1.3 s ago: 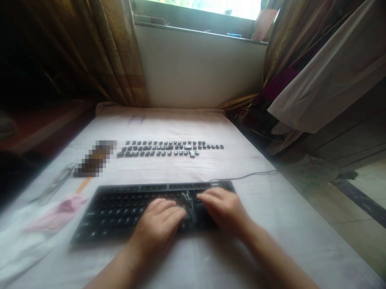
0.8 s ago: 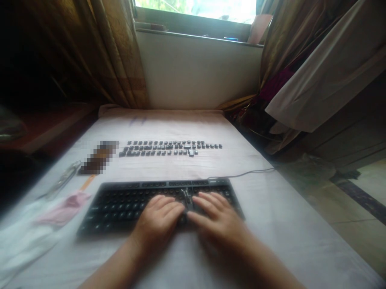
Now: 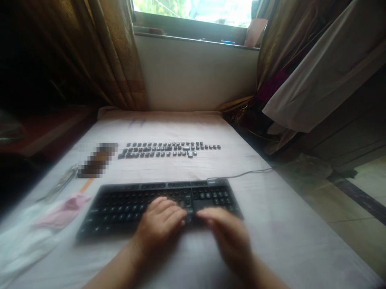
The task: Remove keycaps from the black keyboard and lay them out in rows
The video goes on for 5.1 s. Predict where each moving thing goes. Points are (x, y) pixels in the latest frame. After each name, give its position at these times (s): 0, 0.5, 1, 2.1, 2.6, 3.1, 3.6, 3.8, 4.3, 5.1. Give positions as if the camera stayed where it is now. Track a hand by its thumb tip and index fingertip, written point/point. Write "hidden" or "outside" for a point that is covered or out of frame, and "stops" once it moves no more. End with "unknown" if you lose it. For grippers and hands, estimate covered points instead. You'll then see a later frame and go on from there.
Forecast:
wire keycap puller: (201, 210) (212, 214) (215, 183) (207, 186) (211, 186) (217, 189) (207, 210) (203, 212) (194, 199) (191, 192)
black keycap: hidden hidden hidden hidden hidden (205, 193) (188, 208) (183, 207) (181, 204) (181, 200)
left hand: (182, 218)/(186, 213) (189, 227)/(191, 216) (179, 215)/(187, 209) (187, 223)/(194, 213) (186, 222)/(196, 213) (188, 222)/(192, 205) (185, 214)/(187, 210) (183, 211)/(185, 206) (182, 208)/(182, 198) (176, 214)/(183, 193)
right hand: (211, 221)/(200, 217) (207, 212)/(202, 213) (208, 188)/(207, 190) (203, 189)/(203, 193) (206, 189)/(205, 192) (208, 192)/(207, 194) (195, 208)/(191, 209) (195, 203)/(189, 199) (196, 192)/(188, 188) (183, 205)/(182, 203)

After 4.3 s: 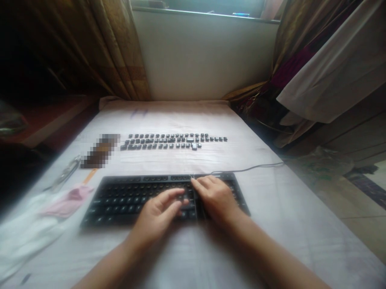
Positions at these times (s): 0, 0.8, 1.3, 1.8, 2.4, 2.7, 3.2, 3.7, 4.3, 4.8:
wire keycap puller: (197, 193) (193, 186) (193, 186) (193, 186) (193, 186) (193, 186) (194, 189) (232, 162) (232, 172) (226, 178)
black keycap: (182, 198) (183, 195) (208, 146) (204, 144) stops
left hand: (184, 203)/(184, 192) (177, 208)/(184, 187) (177, 207)/(186, 194) (176, 209)/(186, 200) (177, 209)/(186, 206) (177, 208)/(186, 208) (177, 210)/(186, 209) (181, 212)/(190, 207) (199, 222)/(206, 211) (197, 220)/(206, 211)
right hand: (198, 186)/(191, 182) (185, 200)/(183, 197) (210, 148)/(207, 146) (204, 146)/(203, 143) (212, 148)/(207, 145) (205, 182)/(197, 181) (194, 188)/(197, 192) (222, 169)/(220, 167) (219, 179)/(220, 176) (217, 182)/(214, 182)

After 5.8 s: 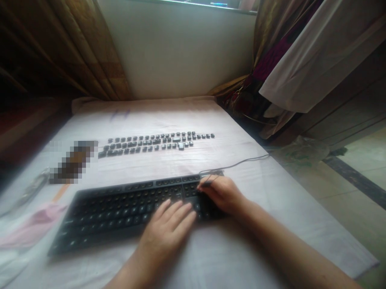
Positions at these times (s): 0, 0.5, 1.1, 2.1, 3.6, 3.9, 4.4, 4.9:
wire keycap puller: (206, 184) (214, 177) (194, 208) (183, 197) (182, 191) stops
black keycap: hidden (202, 188) (177, 212) (166, 212) (195, 143) stops
left hand: (181, 224)/(195, 216) (184, 225)/(194, 214) (175, 216)/(177, 212) (167, 218)/(165, 211) (164, 220)/(171, 212) (165, 220)/(171, 213) (164, 222)/(172, 215) (164, 220)/(172, 219)
right hand: (202, 186)/(199, 189) (206, 182)/(205, 184) (181, 213)/(175, 216) (183, 198)/(174, 195) (198, 145)/(195, 142) (198, 145)/(195, 142) (201, 145)/(197, 141) (188, 183)/(179, 182)

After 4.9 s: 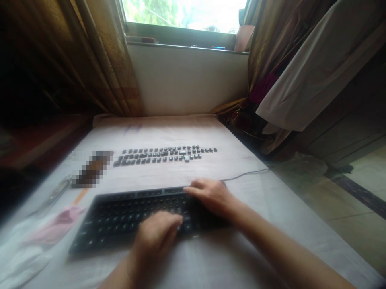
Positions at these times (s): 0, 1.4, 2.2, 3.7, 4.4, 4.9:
wire keycap puller: (189, 200) (224, 184) (222, 191) (224, 199) (209, 203) (201, 199)
black keycap: hidden hidden hidden (205, 205) (192, 212) (192, 213)
left hand: (174, 224)/(181, 222) (205, 233)/(207, 217) (201, 229)/(207, 216) (200, 223)/(198, 205) (191, 215)/(192, 207) (191, 217)/(192, 209)
right hand: (195, 192)/(187, 191) (220, 187)/(219, 186) (217, 193)/(214, 195) (215, 203)/(211, 203) (207, 196)/(198, 193) (205, 197)/(199, 197)

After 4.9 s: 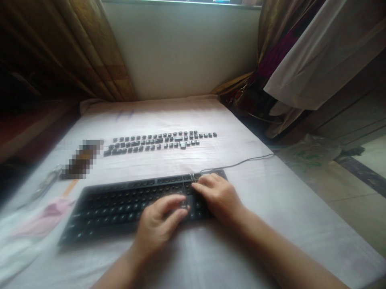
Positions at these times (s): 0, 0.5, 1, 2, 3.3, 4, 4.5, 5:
wire keycap puller: (195, 189) (194, 186) (194, 186) (194, 186) (191, 186) (218, 159) (223, 165) (217, 173)
black keycap: (185, 205) (185, 202) (205, 142) (202, 141) stops
left hand: (183, 209)/(184, 200) (180, 209)/(186, 197) (178, 211)/(186, 203) (179, 214)/(187, 210) (181, 218)/(189, 215) (181, 217)/(189, 215) (181, 217)/(189, 214) (191, 222)/(196, 210)
right hand: (199, 187)/(193, 187) (186, 210)/(184, 202) (207, 143)/(206, 141) (207, 144)/(204, 140) (197, 187)/(190, 189) (214, 170)/(212, 167) (217, 175)/(218, 173) (214, 180)/(214, 180)

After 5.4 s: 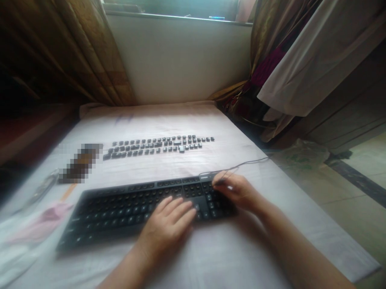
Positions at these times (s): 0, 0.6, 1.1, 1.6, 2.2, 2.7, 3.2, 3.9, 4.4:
wire keycap puller: (221, 182) (221, 178) (220, 185) (206, 204) (209, 204) (196, 196) (193, 189) stops
black keycap: hidden (212, 188) (202, 194) (187, 207) (183, 205) (183, 203) (183, 200) (189, 190) (206, 145)
left hand: (190, 222)/(196, 212) (189, 221)/(196, 208) (189, 221)/(192, 204) (187, 216)/(188, 209) (188, 211)/(183, 205) (186, 208)/(184, 199) (181, 205)/(182, 198) (180, 212)/(183, 190) (171, 211)/(176, 194)
right hand: (216, 184)/(213, 188) (216, 183)/(215, 186) (210, 189)/(207, 191) (194, 208)/(191, 210) (197, 200)/(190, 196) (195, 185)/(188, 182) (191, 198)/(182, 194) (193, 188)/(191, 185) (207, 147)/(205, 144)

